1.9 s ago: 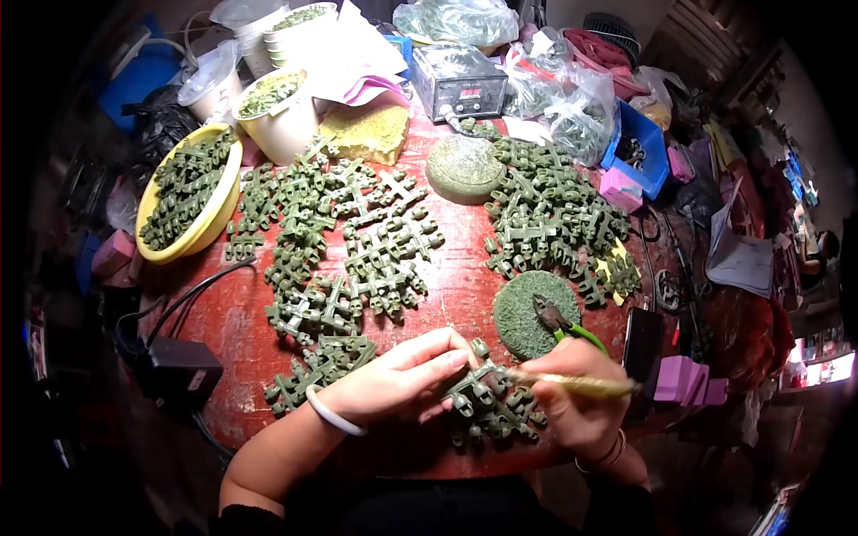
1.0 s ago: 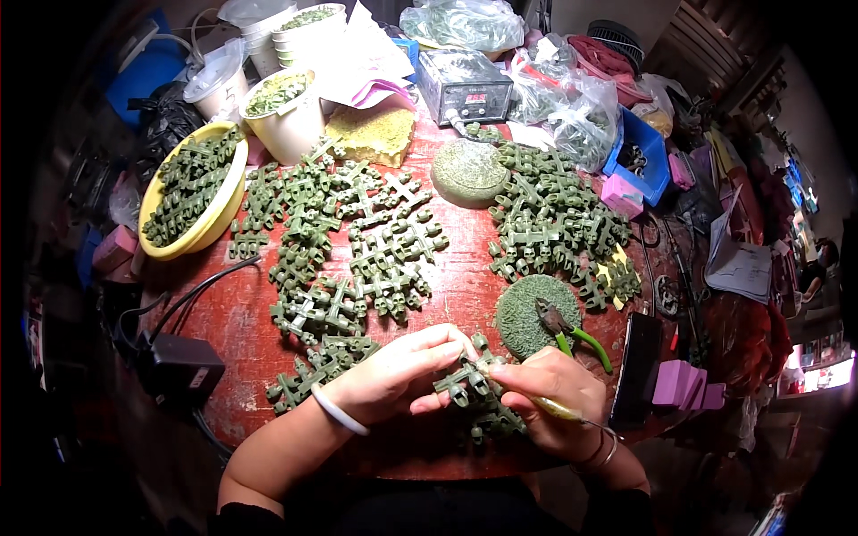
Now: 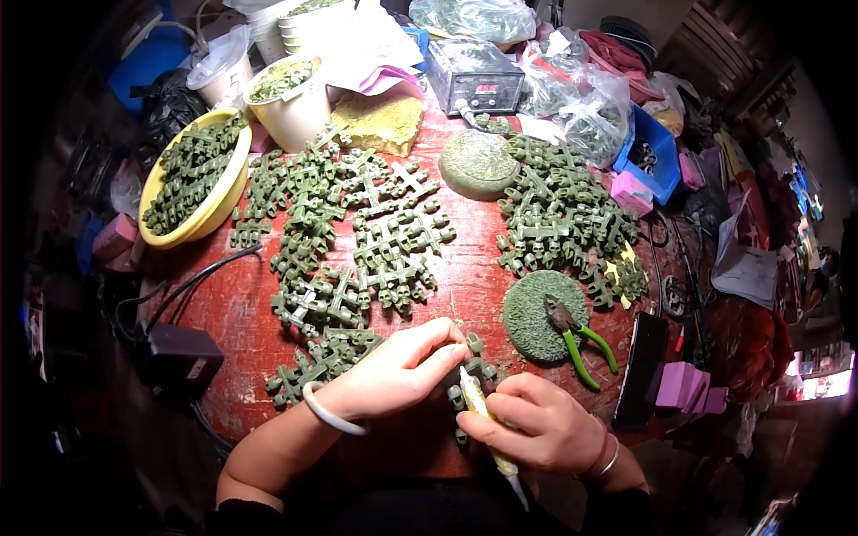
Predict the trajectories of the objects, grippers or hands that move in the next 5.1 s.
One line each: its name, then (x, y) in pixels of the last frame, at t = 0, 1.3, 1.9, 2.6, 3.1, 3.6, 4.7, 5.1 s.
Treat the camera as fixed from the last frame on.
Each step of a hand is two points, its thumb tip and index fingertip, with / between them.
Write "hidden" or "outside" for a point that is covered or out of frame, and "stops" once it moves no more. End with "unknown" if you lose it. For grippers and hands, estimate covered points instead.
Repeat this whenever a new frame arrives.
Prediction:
yellow-handled craft knife: (489, 429) (550, 405) (539, 410) (479, 426) (566, 402) (545, 392) (495, 432) (563, 421)
left hand: (463, 351)/(466, 359) (464, 360)/(475, 351) (460, 340)/(475, 348) (459, 347)/(460, 346) (451, 337)/(468, 354) (458, 340)/(472, 356) (467, 353)/(467, 355) (457, 339)/(470, 358)
right hand: (493, 435)/(462, 420) (505, 393)/(500, 374) (497, 391)/(491, 375) (482, 432)/(467, 422) (526, 400)/(529, 374) (510, 393)/(508, 365) (500, 435)/(470, 416) (526, 419)/(523, 398)

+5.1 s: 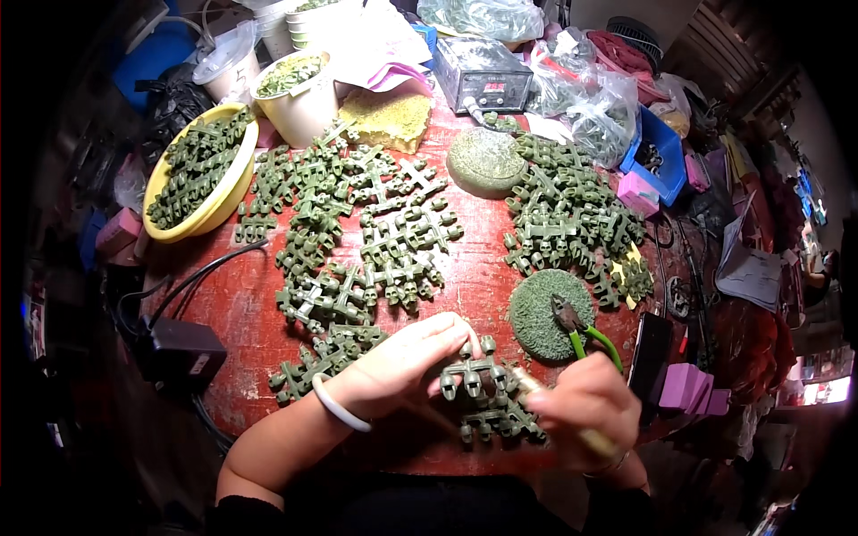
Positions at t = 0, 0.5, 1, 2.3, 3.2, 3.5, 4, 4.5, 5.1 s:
yellow-handled craft knife: (570, 419) (560, 375) (556, 377) (576, 342) (589, 343) (585, 355) (560, 376) (566, 376) (571, 370)
green branched wax piece: (472, 370) (471, 382) (469, 386) (549, 481) hidden hidden hidden hidden hidden
green branched wax piece: hidden hidden hidden hidden (416, 277) (484, 342) (459, 349) (455, 347) (470, 355)
left hand: (464, 336)/(476, 356) (469, 340)/(476, 368) (469, 344)/(476, 369) (478, 346)/(481, 355) (418, 300)/(415, 263) (470, 341)/(479, 317) (476, 360)/(484, 330) stops
right hand: (532, 418)/(530, 396) (524, 387)/(516, 371) (525, 389)/(512, 376) (567, 341)/(549, 329) (569, 338)/(558, 319) (560, 342)/(548, 314) (517, 375)/(519, 349) (533, 363)/(534, 344) (530, 370)/(532, 347)

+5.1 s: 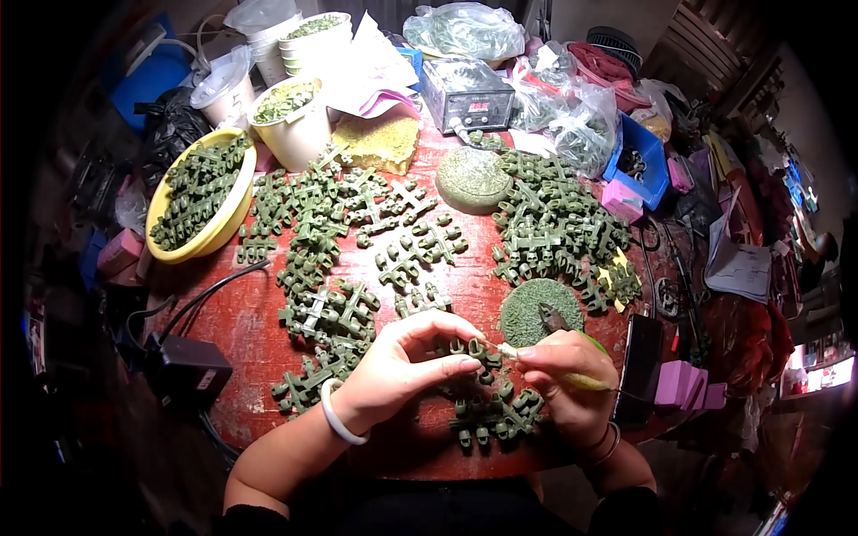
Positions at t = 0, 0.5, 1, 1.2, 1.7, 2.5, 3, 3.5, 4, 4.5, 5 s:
yellow-handled craft knife: (560, 371) (564, 368) (563, 367) (570, 364) (535, 364) (536, 370) (581, 348) (566, 363) stops
green branched wax piece: (465, 362) (475, 367) (484, 373) (467, 363) (461, 364) (476, 376) (457, 336) (457, 337) (455, 344) (463, 344) (468, 343)
left hand: (469, 369)/(475, 340) (467, 373)/(476, 348) (464, 377)/(475, 356) (470, 376)/(476, 344) (479, 380)/(482, 351) (468, 410)/(503, 350) (432, 309)/(488, 310) (426, 310)/(489, 315) (414, 299)/(495, 318) (447, 326)/(496, 319) (465, 351)/(493, 321)
right hand: (522, 374)/(522, 351) (525, 377)/(525, 358) (527, 376)/(526, 355) (528, 376)/(525, 356) (511, 376)/(505, 352) (504, 380)/(497, 351) (574, 356)/(561, 316) (528, 372)/(528, 344) (529, 376)/(526, 350) (525, 367)/(528, 341) (525, 368)/(528, 340)

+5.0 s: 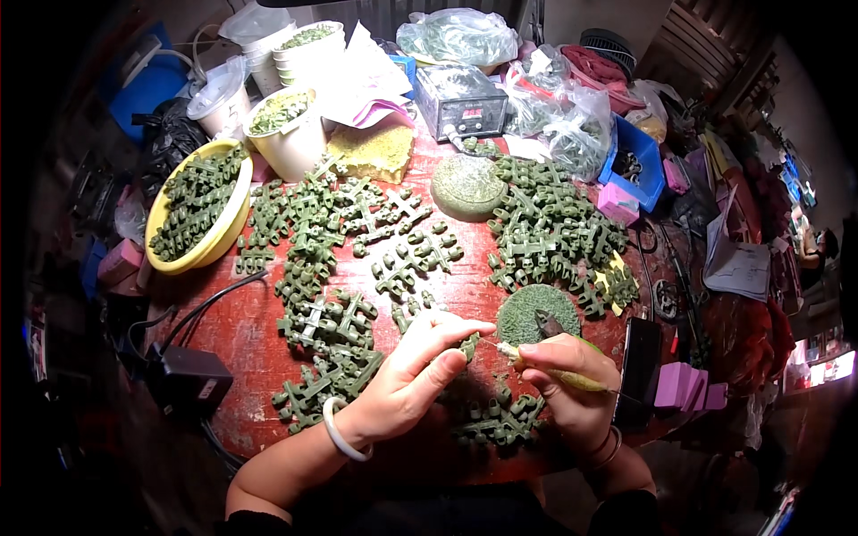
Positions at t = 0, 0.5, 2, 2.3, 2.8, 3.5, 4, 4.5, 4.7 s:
yellow-handled craft knife: (558, 371) (562, 367) (576, 365) (575, 377) (559, 369) (567, 376) (553, 385) (543, 395) (550, 389)
left hand: (460, 359)/(489, 328) (452, 351)/(489, 326) (436, 336)/(490, 326) (442, 364)/(488, 330) (464, 381)/(492, 337) (460, 370)/(478, 319) (426, 328)/(467, 323) (472, 390)/(486, 318) (431, 321)/(476, 297)
right hand: (522, 374)/(523, 347) (532, 370)/(532, 348) (545, 364)/(549, 339) (549, 372)/(550, 347) (538, 372)/(525, 357) (551, 377)/(548, 355) (520, 392)/(530, 370) (508, 404)/(517, 380) (513, 399)/(524, 373)

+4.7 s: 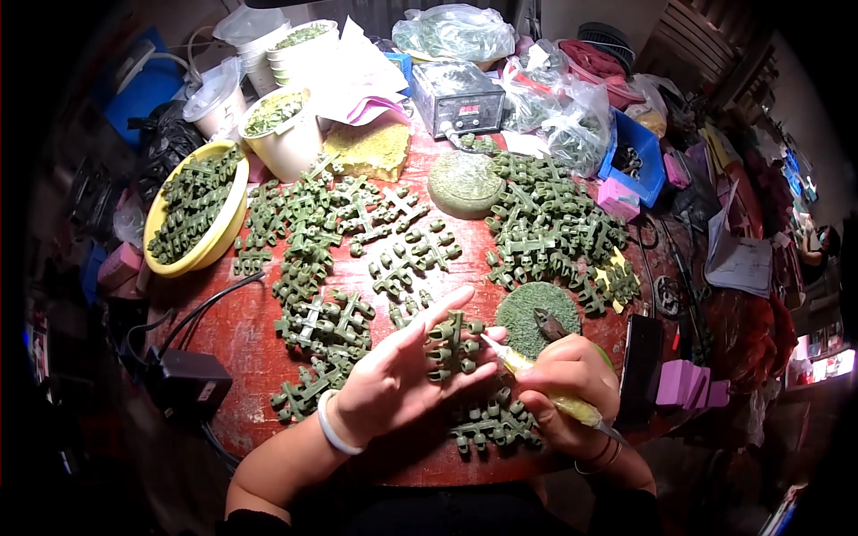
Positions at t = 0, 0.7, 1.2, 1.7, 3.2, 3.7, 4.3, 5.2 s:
yellow-handled craft knife: (550, 390) (515, 407) (533, 399) (507, 396) (541, 387) (537, 419) (555, 381) (555, 369)
green branched wax piece: (453, 346) (454, 350) (453, 350) (455, 348) (456, 356) (444, 343) (458, 364) (458, 369)
left hand: (427, 321)/(474, 296) (445, 345)/(460, 310) (438, 337)/(459, 299) (447, 352)/(460, 302) (435, 342)/(468, 308) (409, 322)/(459, 296) (438, 339)/(487, 327) (479, 382)/(490, 360)
right hand: (512, 400)/(523, 374) (489, 403)/(486, 380) (497, 400)/(503, 368) (488, 412)/(493, 386) (511, 395)/(515, 367) (497, 417)/(502, 390) (523, 389)/(527, 358) (527, 375)/(528, 352)

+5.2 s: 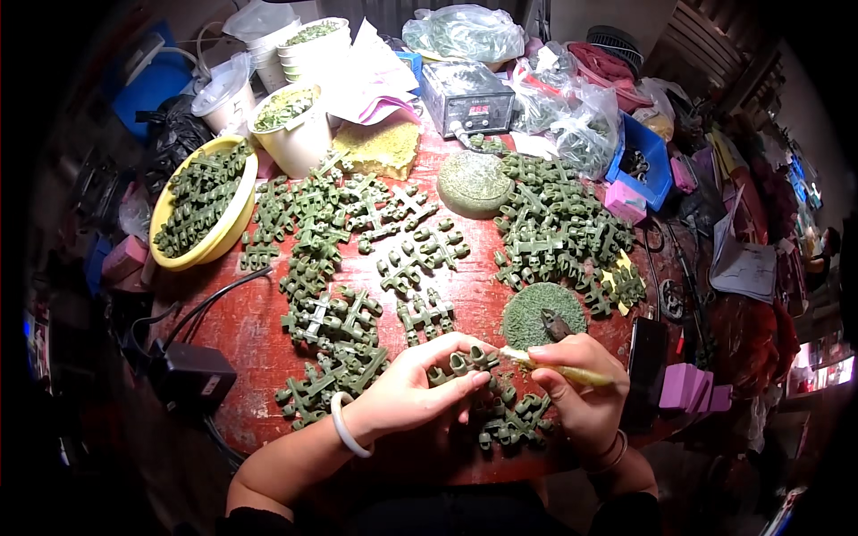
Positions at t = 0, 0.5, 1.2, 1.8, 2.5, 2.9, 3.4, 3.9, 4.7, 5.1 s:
yellow-handled craft knife: (560, 368) (558, 385) (543, 401) (525, 404) (540, 402) (527, 408) (536, 404) (531, 402) (615, 347) (721, 326)
left hand: (485, 380)/(496, 359) (476, 372)/(487, 339) (473, 364)/(483, 331) (451, 360)/(471, 318) (469, 361)/(482, 330) (468, 370)/(480, 334) (468, 365)/(480, 333) (478, 368)/(488, 342) (471, 359)/(476, 379) (480, 376)/(482, 371)
right hand: (533, 373)/(535, 350) (534, 386)/(533, 360) (525, 397)/(522, 374) (506, 399)/(500, 381) (516, 400)/(529, 372) (504, 408)/(514, 382) (507, 404)/(521, 377) (508, 408)/(507, 381) (594, 340)/(583, 312) (699, 314)/(707, 315)

